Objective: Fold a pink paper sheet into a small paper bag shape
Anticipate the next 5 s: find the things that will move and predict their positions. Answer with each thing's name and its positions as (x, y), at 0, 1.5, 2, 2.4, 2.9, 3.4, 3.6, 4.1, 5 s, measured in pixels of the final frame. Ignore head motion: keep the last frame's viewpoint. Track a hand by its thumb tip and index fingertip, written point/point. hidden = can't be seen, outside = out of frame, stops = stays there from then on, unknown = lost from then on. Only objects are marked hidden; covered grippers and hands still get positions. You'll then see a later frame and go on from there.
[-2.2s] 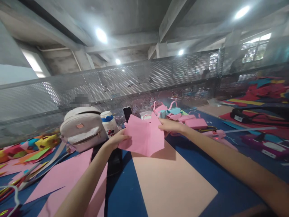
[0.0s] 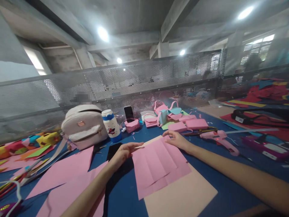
creased pink paper sheet: (158, 165) (161, 175) (167, 178) (174, 183) (158, 177) (163, 176) (163, 177) (167, 182) (167, 177)
left hand: (134, 154)/(143, 147) (147, 150)/(144, 159) (144, 152)/(141, 158) (154, 153)/(151, 159) (141, 148)/(137, 155) (137, 157)/(130, 163) (135, 156)/(129, 164) (147, 151)/(138, 153) (145, 170)/(141, 155)
right hand: (164, 141)/(163, 137) (167, 143)/(169, 145) (176, 145)/(179, 147) (161, 154)/(161, 157) (167, 144)/(168, 146) (172, 140)/(175, 142) (172, 140)/(175, 143) (171, 208)/(149, 167) (168, 152)/(154, 149)

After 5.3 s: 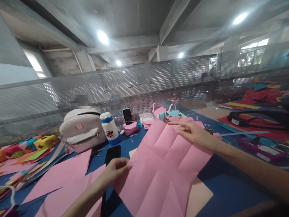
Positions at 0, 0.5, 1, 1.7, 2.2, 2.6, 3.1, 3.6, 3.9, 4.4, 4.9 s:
creased pink paper sheet: (163, 166) (156, 172) (160, 181) (165, 182) (163, 183) (163, 184) (159, 171) (156, 166) (156, 164) (158, 166) (158, 169)
left hand: (135, 167)/(131, 169) (132, 151)/(126, 156) (143, 166)/(141, 160) (147, 166)/(151, 164) (143, 192)/(142, 166) (150, 216)/(155, 191) (142, 188)/(150, 189) unknown
right hand: (176, 131)/(168, 125) (182, 143)/(175, 136) (161, 168)/(158, 153) (162, 163)/(154, 164) (178, 184)/(168, 158) (188, 204)/(171, 167) (181, 184)/(166, 179) (175, 173)/(164, 171) (168, 170)/(156, 166) (192, 204)/(174, 170) (207, 206)/(188, 170)

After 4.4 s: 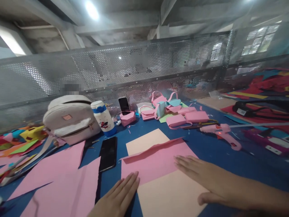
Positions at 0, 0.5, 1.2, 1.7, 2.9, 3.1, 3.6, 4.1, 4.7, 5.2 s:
creased pink paper sheet: (158, 162) (158, 165) (158, 161) (159, 165) (164, 172) (161, 169) (163, 167) (163, 163) (162, 162) (162, 166)
left hand: outside/(142, 182) outside/(127, 194) (142, 187)/(152, 174) (143, 161)/(148, 154) (144, 158)/(141, 150) (143, 155)/(143, 151) (142, 153)/(141, 148) (143, 153)/(140, 154) (142, 152)/(139, 151) (144, 151)/(139, 149)
right hand: (198, 206)/(176, 166) (213, 205)/(192, 165) (182, 192)/(166, 166) (176, 175)/(167, 159) (179, 142)/(176, 127) (176, 145)/(170, 138) (174, 145)/(171, 142) (172, 141)/(169, 139) (172, 139)/(168, 138) (167, 139)/(164, 140)

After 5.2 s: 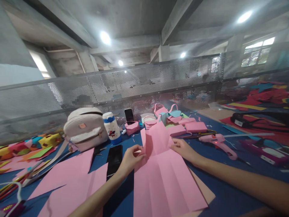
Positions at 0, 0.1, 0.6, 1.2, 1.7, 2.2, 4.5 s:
creased pink paper sheet: (163, 169) (162, 169) (161, 174) (164, 178) (140, 152) (140, 142) (138, 156)
left hand: (147, 155)/(143, 154) (149, 155)/(145, 153) (149, 156)/(148, 158) (154, 161)/(157, 164) unknown
right hand: (167, 146)/(165, 147) (166, 146)/(164, 147) (167, 145)/(164, 136) (157, 150)/(158, 149) (162, 137)/(165, 138) (160, 147)/(157, 137) (158, 157)/(156, 159)

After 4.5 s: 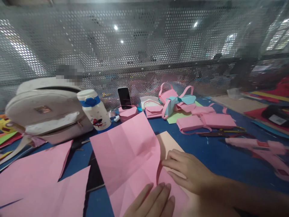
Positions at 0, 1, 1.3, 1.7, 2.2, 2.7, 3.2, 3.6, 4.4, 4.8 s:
creased pink paper sheet: (135, 166) (130, 176) (133, 178) (142, 181) (164, 179) (179, 216) outside (172, 200) (175, 198) (183, 205)
left hand: outside/(172, 197) outside outside outside (152, 208)/(160, 210) (113, 173)/(115, 146) (168, 173)/(168, 168) (153, 163)/(146, 161) (147, 164)/(145, 161) (154, 171)/(151, 168)
right hand: (169, 171)/(163, 172) (158, 160)/(149, 144) (159, 158)/(150, 151) (170, 162)/(151, 140) (191, 160)/(174, 129) (209, 181)/(182, 163) (195, 168)/(175, 161) (209, 150)/(197, 123) (199, 173)/(180, 155) (202, 172)/(183, 155)

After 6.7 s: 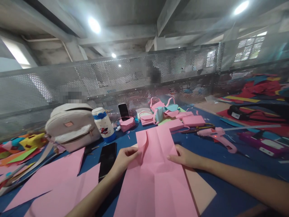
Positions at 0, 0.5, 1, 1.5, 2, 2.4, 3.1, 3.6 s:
creased pink paper sheet: (157, 172) (158, 173) (169, 176) (162, 159) (158, 153) (160, 156) (175, 178) (177, 176)
left hand: (144, 151)/(142, 153) (145, 152)/(144, 153) (150, 158)/(147, 164) (146, 153)/(141, 161) (144, 152)/(140, 162) (148, 158)/(143, 164) (152, 167)/(146, 173) (151, 169)/(151, 170)
right hand: (166, 158)/(170, 158) (166, 158)/(171, 157) (165, 151)/(165, 145) (150, 194)/(141, 161) (156, 158)/(148, 162) (155, 160)/(145, 164) (152, 155)/(153, 159) (153, 161)/(151, 166)

